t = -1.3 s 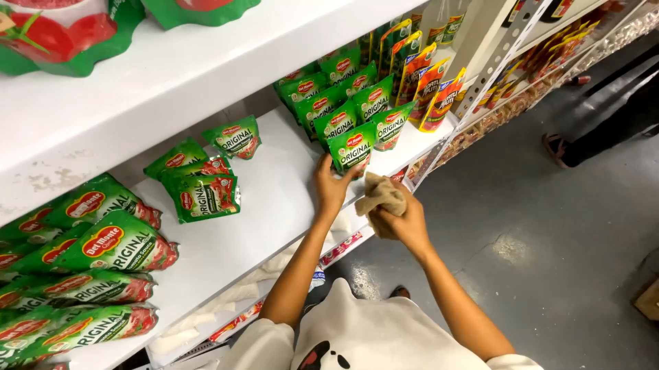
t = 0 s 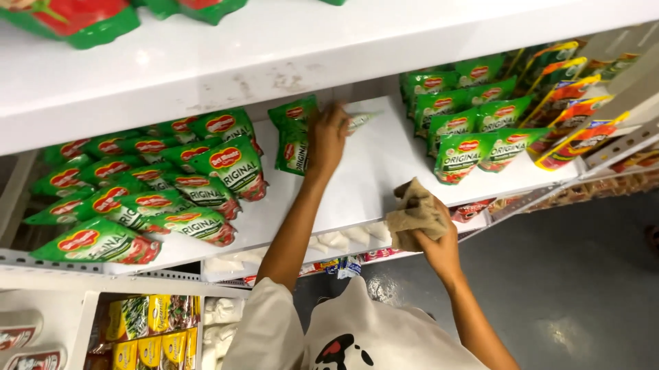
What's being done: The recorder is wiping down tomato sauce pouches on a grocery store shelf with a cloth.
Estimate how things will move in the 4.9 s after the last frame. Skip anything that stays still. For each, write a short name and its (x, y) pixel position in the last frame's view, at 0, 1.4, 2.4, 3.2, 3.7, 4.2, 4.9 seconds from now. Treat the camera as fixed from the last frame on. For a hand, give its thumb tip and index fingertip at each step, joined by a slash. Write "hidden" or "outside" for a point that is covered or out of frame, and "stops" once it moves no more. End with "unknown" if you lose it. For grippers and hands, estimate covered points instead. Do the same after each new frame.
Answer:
tan cleaning cloth: (415, 216) (392, 222) (409, 180) (387, 187) (387, 188) (391, 191) (364, 204)
small green tomato sauce pouch: (356, 121) (372, 206) (374, 175) (383, 98) (382, 94) stops
small green tomato sauce pouch: (295, 154) (295, 154) (295, 154) (295, 154) (295, 154) (315, 166) (351, 179)
left hand: (351, 121)/(348, 120) (369, 220)/(385, 221) (371, 192)/(367, 183) (387, 112)/(374, 99) (377, 103)/(350, 86) (309, 161)/(275, 147) (341, 176)/(347, 181)
right hand: (409, 230)/(422, 199) (391, 228)/(397, 213) (394, 184)/(411, 167) (387, 195)/(397, 179) (386, 195)/(396, 178) (388, 198)/(399, 181) (360, 228)/(379, 176)

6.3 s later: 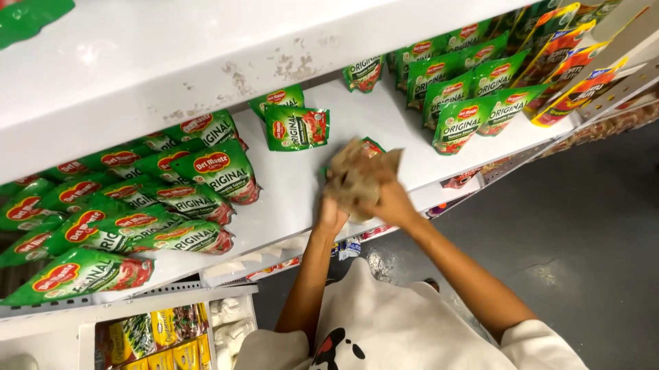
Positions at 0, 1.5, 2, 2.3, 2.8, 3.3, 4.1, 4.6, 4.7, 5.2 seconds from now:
tan cleaning cloth: (359, 179) (372, 177) (375, 183) (352, 186) (366, 172) (393, 171) (395, 172) (394, 172) stops
small green tomato sauce pouch: (355, 156) (348, 158) (352, 161) (367, 163) (344, 165) (380, 148) (384, 85) (389, 79) (381, 87) (381, 87)
left hand: (330, 175)/(347, 168) (318, 164)/(338, 157) (321, 164)/(343, 160) (330, 166)/(351, 166) (329, 161)/(349, 163) (387, 142)/(381, 123) (375, 103)/(368, 94) (373, 96)/(354, 74) (378, 108)/(347, 82) (307, 136)/(264, 124)
right hand: (359, 206)/(363, 191) (362, 181)/(369, 160) (360, 187)/(366, 167) (342, 200)/(352, 166) (361, 178)/(361, 158) (387, 166)/(393, 157) (390, 168)/(396, 157) (389, 171)/(396, 161) stops

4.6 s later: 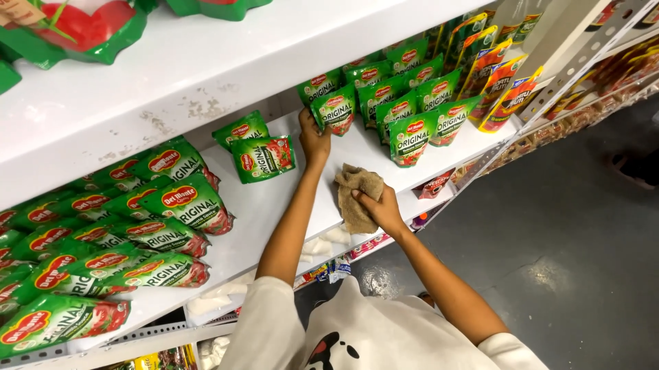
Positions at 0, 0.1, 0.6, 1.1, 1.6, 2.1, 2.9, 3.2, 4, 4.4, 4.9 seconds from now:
tan cleaning cloth: (357, 195) (358, 196) (357, 201) (360, 193) (328, 195) (317, 208) (358, 216) (352, 221) (338, 215) stops
small green tomato sauce pouch: (335, 111) (321, 117) stops
small green tomato sauce pouch: (264, 158) (264, 158) (269, 160) (323, 194) (326, 177) (343, 176) (319, 239) (307, 215) (322, 147) (328, 142) (330, 141)
left hand: (330, 125)/(309, 108) (334, 137)/(301, 117) (272, 172)/(227, 166) (314, 183)/(314, 190) (321, 195)/(321, 192) (312, 191)/(323, 192) (292, 229)/(304, 228) (315, 231)/(302, 216) (332, 165)/(311, 147) (328, 157)/(311, 141) (316, 150)/(307, 141)
right hand: (352, 195)/(358, 184) (352, 195)/(357, 185) (349, 198)/(355, 187) (352, 195)/(359, 181) (320, 212)/(319, 195) (311, 234)/(305, 214) (350, 208)/(349, 202) (356, 206)/(344, 208) (337, 231)/(335, 201) stops

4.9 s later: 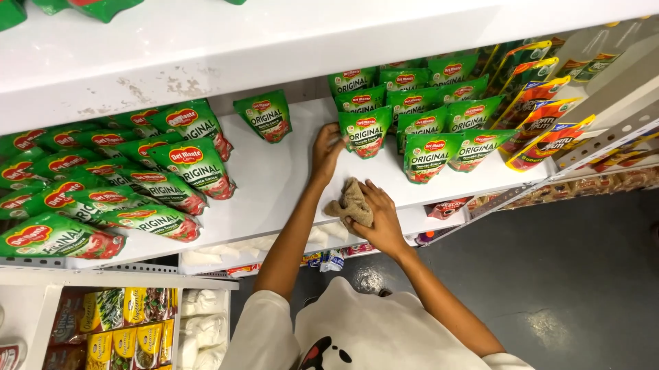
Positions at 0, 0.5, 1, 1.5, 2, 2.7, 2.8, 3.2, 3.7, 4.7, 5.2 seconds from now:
tan cleaning cloth: (351, 205) (352, 204) (353, 203) (353, 203) (354, 203) (355, 203) (355, 203) (348, 193) (300, 202) (407, 195) (422, 218)
small green tomato sauce pouch: (266, 115) (266, 115) (266, 115) (266, 115) (266, 115) (272, 115) (281, 124) (306, 178) (299, 180) (377, 175) (369, 154)
left hand: (348, 136)/(342, 125) (328, 109)/(338, 105) (340, 127)/(338, 123) (357, 143)/(348, 134) (260, 120)/(223, 117) (286, 130)/(260, 118) (296, 137)/(278, 133) (305, 178)/(314, 178) (294, 181)/(305, 175) (382, 179)/(379, 167) (372, 177)/(356, 154)
right hand: (344, 221)/(352, 190) (344, 220)/(353, 189) (345, 219)/(354, 190) (345, 219)/(354, 188) (346, 221)/(353, 192) (348, 220)/(356, 194) (348, 220)/(356, 193) (336, 213)/(359, 162) (295, 227)/(287, 202) (397, 202)/(410, 179) (409, 221)/(423, 204)

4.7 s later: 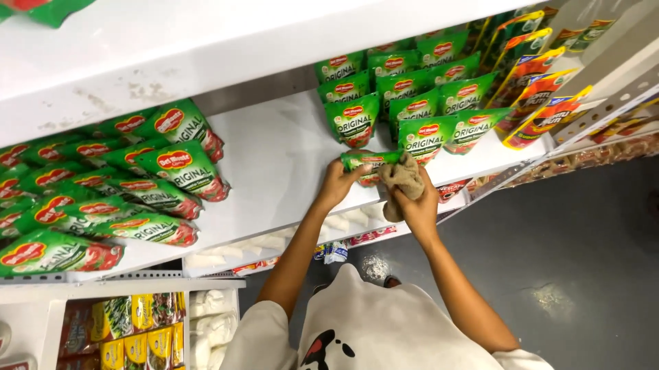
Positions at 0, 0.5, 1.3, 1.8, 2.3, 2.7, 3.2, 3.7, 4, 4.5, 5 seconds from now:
tan cleaning cloth: (401, 183) (417, 205) (419, 221) (377, 239) (318, 248) (310, 255) (285, 222) (291, 188) (260, 248) (264, 178) (265, 187)
small green tomato sauce pouch: (369, 165) (359, 144) (343, 157) stops
large green tomato sauce pouch: (149, 228) (149, 228) (149, 228) (149, 228) (153, 233) (178, 228) (268, 190) (286, 211) (262, 190) (278, 200) (276, 207)
left hand: (374, 168)/(370, 157) (365, 167)/(347, 145) (345, 177)/(314, 152) (240, 234)/(227, 226) (188, 244)/(136, 238) (215, 234)/(189, 217) (260, 181)/(286, 186) (273, 204)/(291, 199) (241, 175)/(273, 184) (262, 189)/(274, 181) (247, 184)/(260, 173)
right hand: (391, 191)/(403, 167) (404, 209)/(417, 191) (408, 223)/(417, 202) (366, 238)/(371, 220) (310, 249)/(316, 222) (310, 249)/(320, 226) (279, 233)/(289, 195) (285, 211)/(285, 186) (259, 269)/(253, 248) (254, 182)/(257, 145) (253, 186)/(258, 161)

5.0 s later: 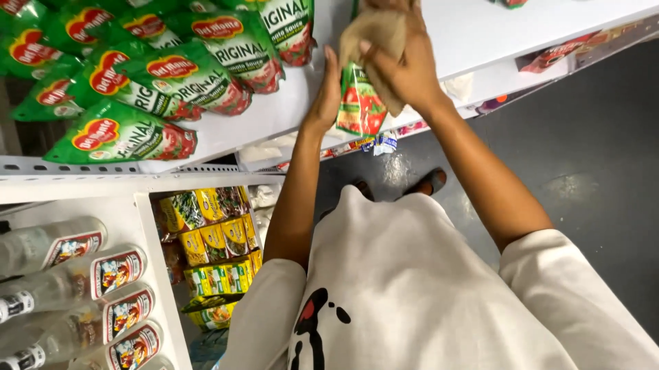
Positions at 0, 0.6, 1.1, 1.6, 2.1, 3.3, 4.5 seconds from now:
tan cleaning cloth: (376, 49) (366, 74) (355, 104) (354, 84) (366, 127) (430, 86) (416, 89)
large green tomato sauce pouch: (362, 87) (344, 82) (348, 67) (346, 98) (353, 82) (404, 24) outside
left hand: (328, 57)/(331, 47) (336, 71)/(349, 63) (329, 100)/(337, 69) (336, 84)/(334, 67) (331, 67)/(343, 72) (394, 58)/(382, 56) outside
right hand: (362, 49)/(366, 11) (353, 75)/(372, 26) (341, 129)/(341, 77) (333, 88)/(344, 31) (354, 124)/(388, 75) (422, 73)/(432, 54) (407, 87)/(413, 65)

